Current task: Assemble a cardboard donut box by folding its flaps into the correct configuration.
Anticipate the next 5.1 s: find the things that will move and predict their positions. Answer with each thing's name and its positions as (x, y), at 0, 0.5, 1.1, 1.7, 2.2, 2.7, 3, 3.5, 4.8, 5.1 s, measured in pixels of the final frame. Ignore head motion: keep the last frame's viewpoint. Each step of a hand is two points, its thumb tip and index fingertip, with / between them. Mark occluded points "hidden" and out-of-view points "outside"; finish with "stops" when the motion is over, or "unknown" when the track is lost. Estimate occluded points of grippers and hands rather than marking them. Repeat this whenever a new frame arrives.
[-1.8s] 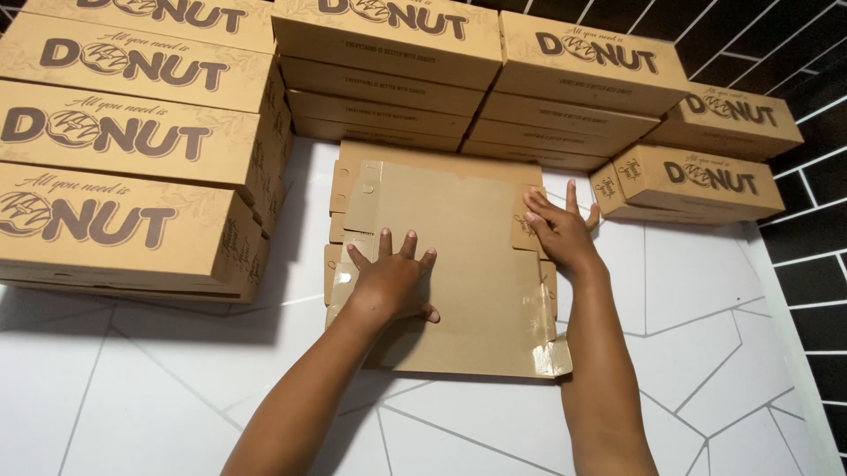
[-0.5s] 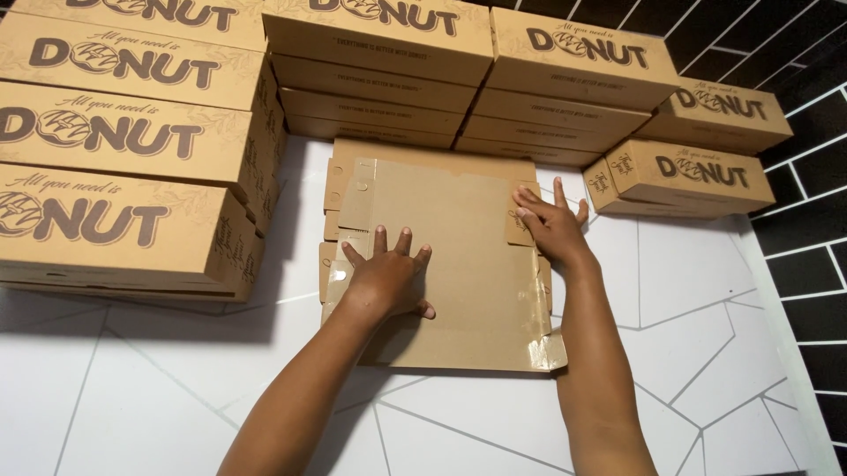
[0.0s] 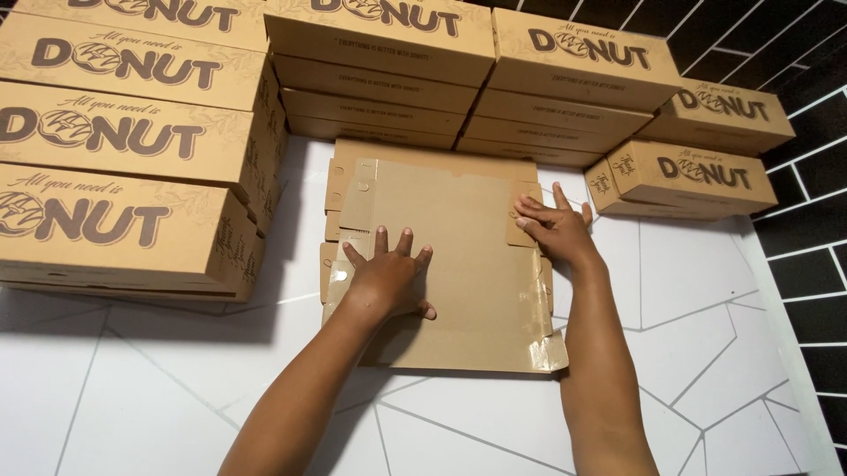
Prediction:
flat brown cardboard donut box blank: (443, 260) (443, 260) (444, 259) (444, 259) (449, 253) (448, 257) (452, 247) stops
left hand: (433, 314)/(427, 253) (434, 314)/(428, 252) (435, 315)/(428, 251) (434, 312)/(428, 250) (439, 303)/(433, 246) (440, 306)/(434, 249) (446, 292)/(435, 241) (446, 287)/(436, 243) (405, 314)/(389, 270) (402, 328)/(386, 271)
right hand: (515, 221)/(514, 208) (521, 217)/(515, 206) (518, 207)/(520, 188) (528, 212)/(519, 202) (535, 263)/(528, 239) (535, 298)/(529, 271) (554, 301)/(547, 276) (519, 314)/(518, 269) (499, 292)/(516, 246) (497, 293)/(514, 251)

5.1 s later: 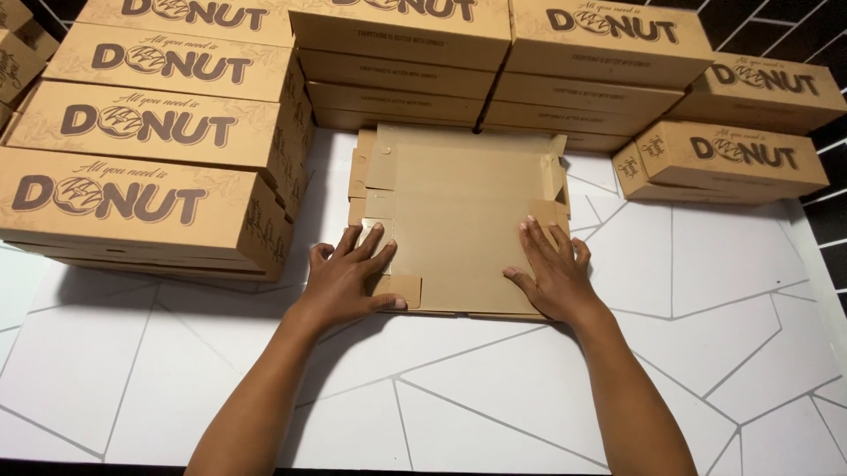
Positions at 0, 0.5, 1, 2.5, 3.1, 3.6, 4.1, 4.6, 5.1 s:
left hand: (407, 298)/(395, 246) (411, 289)/(354, 231) (408, 288)/(358, 232) (412, 292)/(409, 248) (414, 286)/(411, 265) (411, 281)/(406, 248) (411, 272)/(406, 236) (408, 271)/(407, 239) (408, 273)/(412, 259)

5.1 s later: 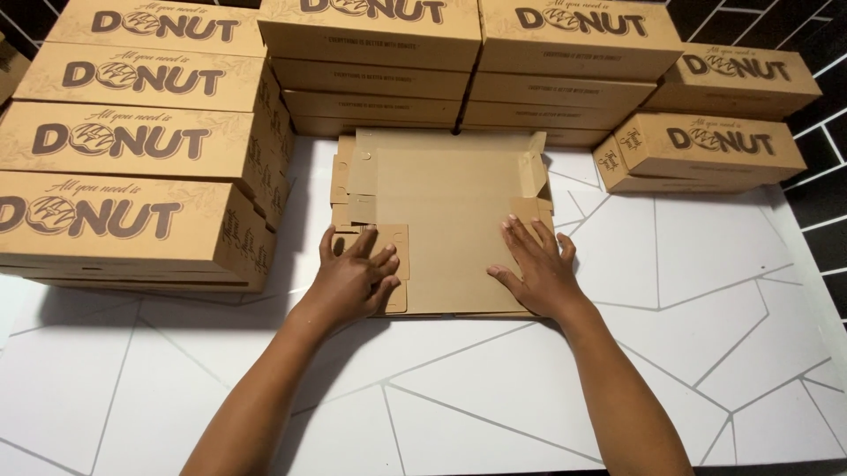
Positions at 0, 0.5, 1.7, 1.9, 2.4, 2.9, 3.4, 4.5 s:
left hand: (397, 280)/(401, 266) (402, 271)/(398, 251) (400, 273)/(390, 246) (398, 270)/(387, 245) (390, 260)/(338, 225) (410, 252)/(387, 215) (409, 242)/(383, 211) (409, 244)/(386, 219)

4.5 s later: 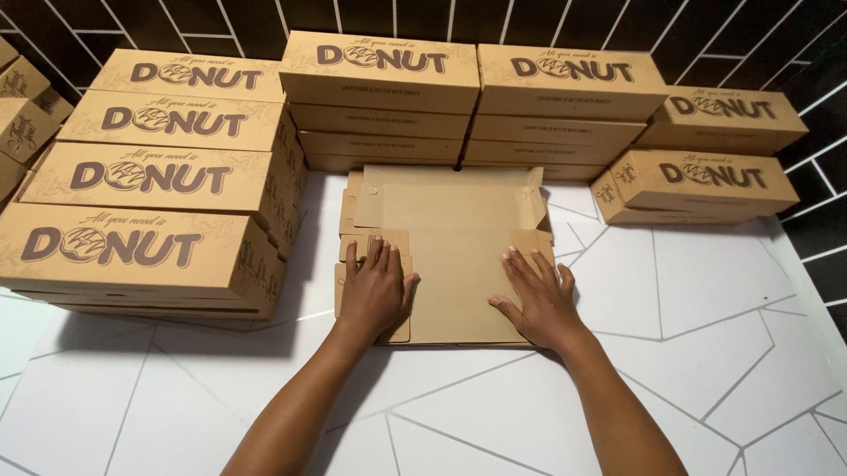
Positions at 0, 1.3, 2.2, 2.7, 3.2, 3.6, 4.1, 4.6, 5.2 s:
left hand: (417, 275)/(395, 250) (403, 297)/(392, 270) (395, 246)/(358, 214) (402, 221)/(399, 206) (401, 217)/(394, 208) (401, 216)/(395, 219) (399, 219)/(396, 219) (398, 219)/(397, 214) (389, 207)/(379, 204)
right hand: (492, 298)/(505, 262) (516, 277)/(505, 259) (501, 277)/(511, 257) stops

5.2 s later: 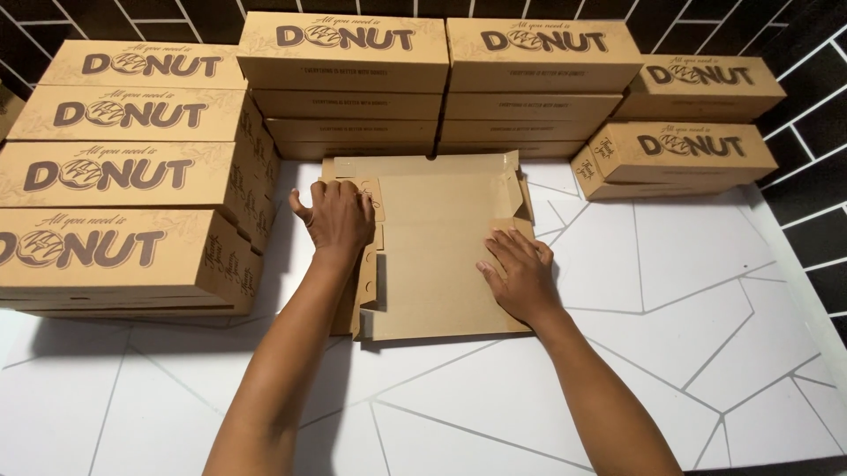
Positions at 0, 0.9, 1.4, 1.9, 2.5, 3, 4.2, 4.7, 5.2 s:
left hand: (363, 198)/(352, 196) (363, 198)/(368, 173) (374, 195)/(366, 170) (375, 189)/(370, 171) (373, 189)/(371, 177) (376, 193)/(369, 174) (373, 190)/(372, 175) (375, 191)/(369, 174) (375, 192)/(374, 178)

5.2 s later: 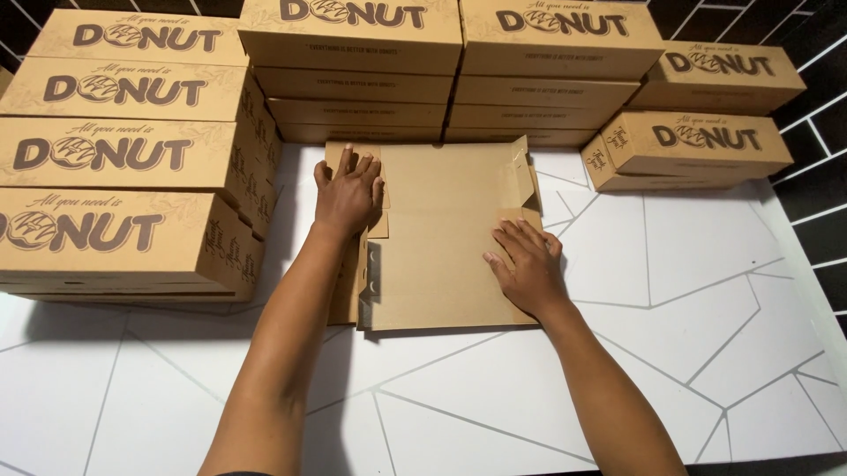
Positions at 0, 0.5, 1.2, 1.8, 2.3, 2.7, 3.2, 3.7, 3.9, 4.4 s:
left hand: (379, 178)/(378, 164) (375, 202)/(381, 192) (389, 237)/(382, 211) (387, 268)/(386, 227) (379, 282)/(383, 257) (362, 290)/(383, 271) (389, 313)/(386, 276) (387, 304)/(387, 272) (387, 303)/(388, 272) (381, 297)/(382, 265)
right hand: (487, 254)/(493, 236) (485, 254)/(491, 235) (486, 254)/(492, 235) (486, 253)/(491, 235) (485, 254)/(492, 235) (486, 255)/(491, 236) (502, 246)/(493, 232) (525, 277)/(511, 246) (526, 307)/(512, 250) (513, 305)/(509, 245)

